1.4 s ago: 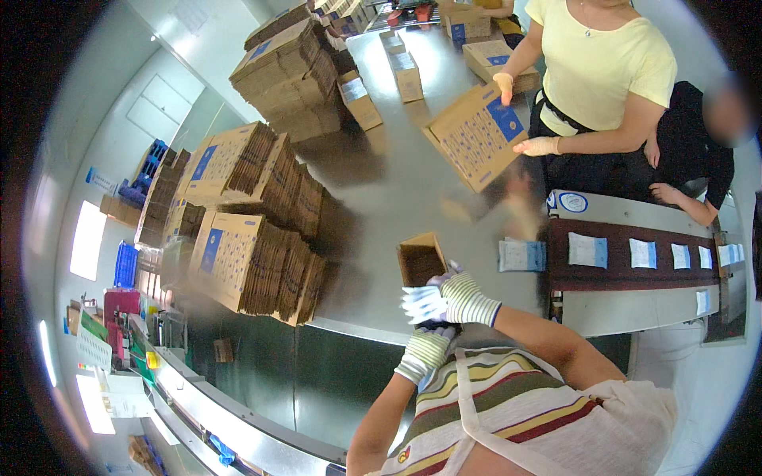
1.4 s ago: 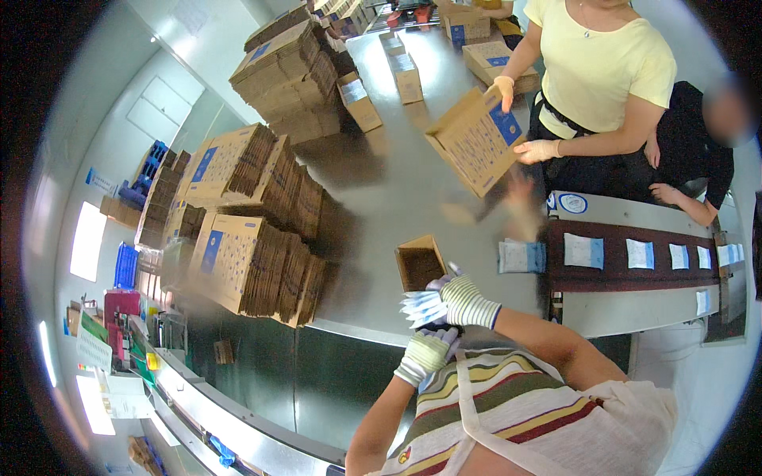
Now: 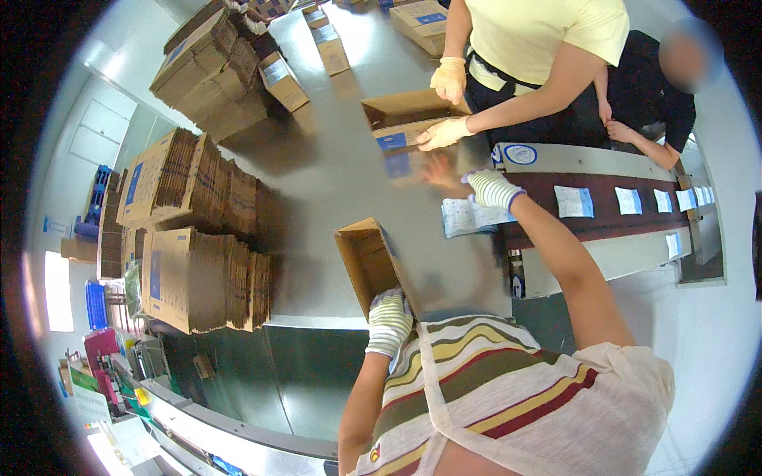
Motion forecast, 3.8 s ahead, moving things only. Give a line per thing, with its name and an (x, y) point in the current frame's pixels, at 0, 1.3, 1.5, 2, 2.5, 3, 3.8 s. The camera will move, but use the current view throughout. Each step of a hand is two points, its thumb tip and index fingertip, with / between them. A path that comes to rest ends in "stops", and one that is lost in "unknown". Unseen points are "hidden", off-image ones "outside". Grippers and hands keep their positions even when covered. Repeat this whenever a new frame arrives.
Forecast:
brown cardboard box with blue label: (373, 269) (365, 265) (375, 268) (375, 275) (374, 279) (379, 284) (387, 279)
bunch of white and blue packets: (468, 217) (347, 293) (363, 276) (386, 307) (393, 318) (388, 312) hidden
bunch of white and blue packets: hidden (469, 216) (469, 216) (469, 216) (469, 216) (469, 216) (424, 243)
left hand: (406, 304)/(399, 291) (414, 301)/(411, 282) (389, 296)/(387, 285) (387, 266)/(386, 264) (399, 303)/(385, 267) (392, 272)/(386, 266) (406, 287)/(402, 278)
right hand: (474, 197)/(466, 183) (369, 295)/(362, 274) (387, 274)/(379, 254) (411, 325)/(403, 311) (416, 264)/(419, 247) (474, 195)/(470, 180) (424, 263)/(423, 235)

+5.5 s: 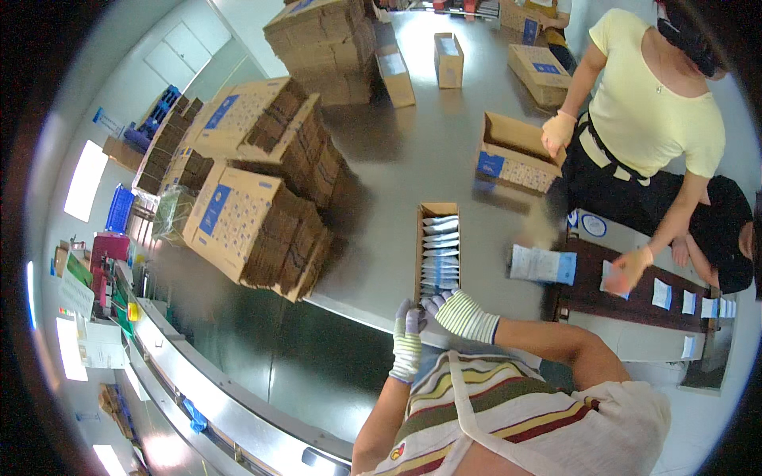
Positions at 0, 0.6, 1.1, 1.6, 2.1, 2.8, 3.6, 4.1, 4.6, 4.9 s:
brown cardboard box with blue label: (439, 256) (462, 72) stops
brown cardboard box with blue label: (230, 218) (230, 218) (227, 222) (338, 307) (447, 322) (442, 302) (436, 295) (446, 270) (450, 312) (438, 313)
left hand: (410, 313)/(409, 302) (361, 307)/(358, 290) (274, 207)/(279, 178) (325, 361)/(300, 345) (367, 307)/(347, 297) (407, 312)/(381, 292) (451, 313)/(441, 292) (426, 302)/(416, 285) (381, 354)/(377, 340) (383, 347)/(398, 331)
right hand: (439, 311)/(430, 299) (407, 211)/(401, 189) (478, 326)/(480, 311) (496, 282)/(499, 254) (513, 293)/(496, 293) (470, 305)/(480, 293) (459, 301)/(460, 290) (485, 287)/(507, 258) (429, 333)/(427, 327) (432, 338)/(432, 333)

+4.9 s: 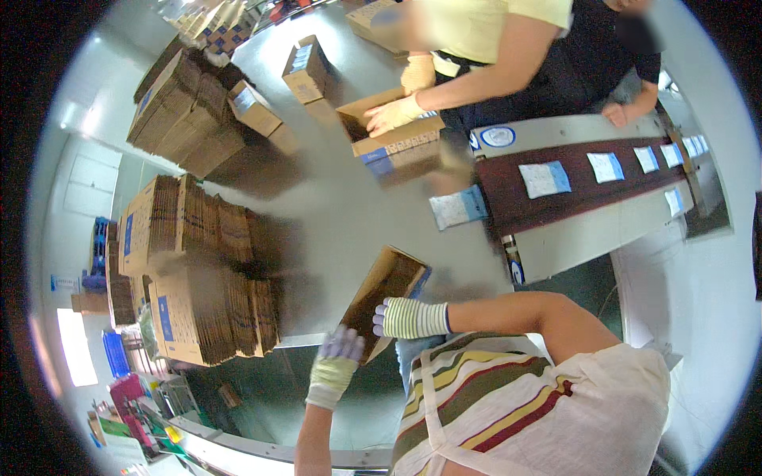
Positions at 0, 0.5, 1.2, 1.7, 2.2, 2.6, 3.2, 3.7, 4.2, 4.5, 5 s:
brown cardboard box with blue label: (381, 303) (335, 292) (340, 293) (341, 294) (342, 300) (351, 290) (335, 293) (323, 299) (350, 286) (330, 289) (319, 305)
left hand: (351, 358)/(354, 338) (357, 351)/(347, 348) (368, 349)/(363, 346) (380, 346)/(374, 341) (381, 348)/(377, 345) (388, 336)/(386, 337) (386, 332)/(380, 334) (383, 326)/(372, 331) (388, 335)/(384, 336) (385, 331)/(375, 331) (367, 332)/(356, 319)
right hand: (386, 330)/(384, 325) (475, 341)/(478, 333) unknown

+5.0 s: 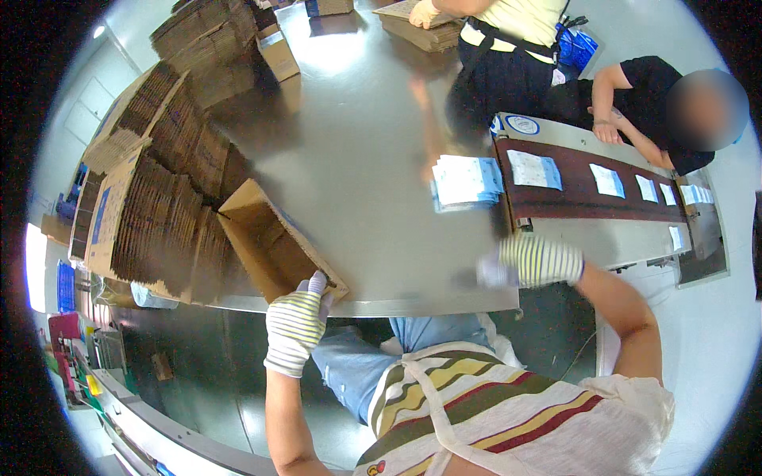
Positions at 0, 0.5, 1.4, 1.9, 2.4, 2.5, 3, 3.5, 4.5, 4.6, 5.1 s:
brown cardboard box with blue label: (279, 246) (301, 238) (309, 216) (315, 249) (302, 249) (303, 240) (292, 261) (294, 257) (293, 256) (290, 258) (297, 256)
bunch of white and blue packets: (466, 182) (468, 192) (330, 243) (330, 263) (326, 297) (325, 294) (337, 306) (339, 306) hidden hidden (325, 307)
bunch of white and blue packets: hidden hidden (467, 185) (467, 185) (467, 185) (467, 185) (468, 199) (298, 207) (305, 277) (302, 279) (321, 292)
left hand: (329, 298)/(320, 277) (347, 297)/(345, 272) (364, 298)/(371, 279) (315, 218)/(310, 217) (326, 259)/(331, 256) (329, 265)/(334, 260) (341, 281)/(326, 284) (358, 265)/(342, 264) (304, 253)/(305, 253) (302, 256)/(303, 256) (314, 262)/(306, 250)
right hand: (500, 279)/(494, 270) (483, 199)/(468, 178) (340, 272)/(321, 231) (350, 284)/(331, 232) (346, 304)/(320, 273) (340, 312)/(314, 276) (465, 210)/(461, 186) (329, 199)/(315, 175) (325, 323)/(324, 319) (321, 325)/(320, 321) (462, 202)/(457, 186)

